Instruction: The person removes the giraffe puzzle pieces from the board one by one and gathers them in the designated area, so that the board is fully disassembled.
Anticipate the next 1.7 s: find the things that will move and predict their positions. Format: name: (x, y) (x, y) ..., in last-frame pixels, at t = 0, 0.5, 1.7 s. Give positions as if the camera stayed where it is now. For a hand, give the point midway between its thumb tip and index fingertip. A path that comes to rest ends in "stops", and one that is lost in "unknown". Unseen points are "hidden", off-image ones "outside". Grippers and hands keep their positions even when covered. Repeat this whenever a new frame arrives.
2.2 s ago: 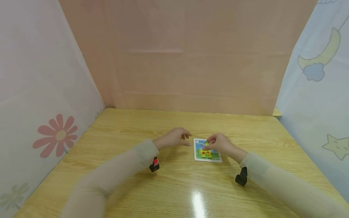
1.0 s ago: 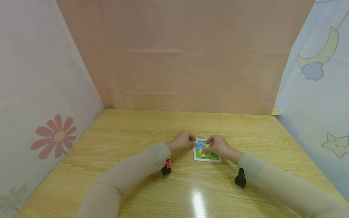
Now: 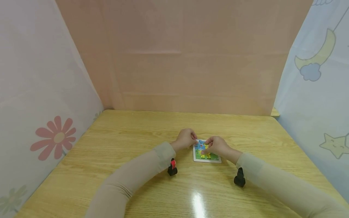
blue puzzle piece with white cloud: (199, 142) (197, 139) (183, 129)
left hand: (200, 143) (198, 140) (184, 128)

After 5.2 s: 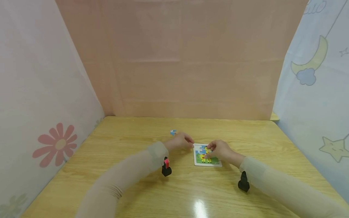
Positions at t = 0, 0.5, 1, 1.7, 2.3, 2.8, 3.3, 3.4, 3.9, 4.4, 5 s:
blue, green and yellow puzzle piece: (200, 154) (200, 154) (199, 154) (199, 153) (199, 151) (197, 147) (189, 143) (188, 142) (178, 137) (166, 132) (161, 130)
left hand: (197, 147) (201, 152) (200, 154) (201, 153) (201, 151) (198, 146) (191, 140) (189, 140) (177, 135) (166, 131) (160, 128)

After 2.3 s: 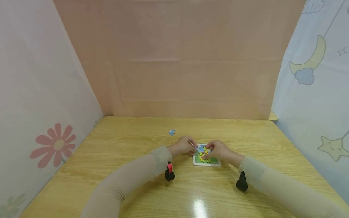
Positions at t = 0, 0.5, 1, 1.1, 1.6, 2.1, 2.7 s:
blue, green and yellow puzzle piece: (198, 151) (196, 147) (188, 143) (187, 142) (177, 137) (165, 132) (160, 130)
left hand: (200, 151) (197, 146) (190, 140) (188, 139) (176, 135) (165, 131) (159, 128)

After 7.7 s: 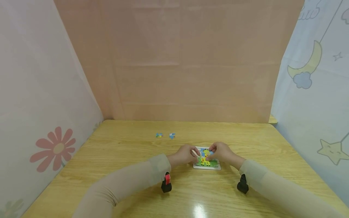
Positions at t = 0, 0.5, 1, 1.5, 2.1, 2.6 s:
green grass puzzle piece: (199, 160) (197, 157) (187, 151) (178, 143) (163, 132) (152, 130)
left hand: (202, 161) (199, 157) (188, 152) (178, 144) (162, 132) (152, 129)

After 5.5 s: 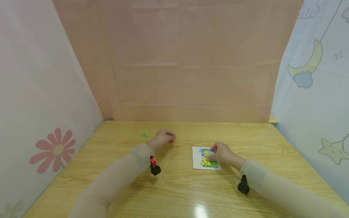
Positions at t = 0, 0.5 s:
left hand: (178, 138) (195, 146)

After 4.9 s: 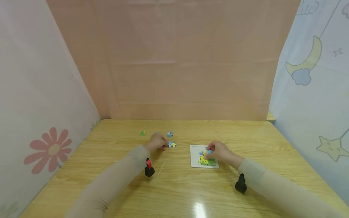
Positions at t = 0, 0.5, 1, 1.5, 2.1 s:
left hand: (170, 145) (167, 145) (167, 146) (167, 145) (188, 149)

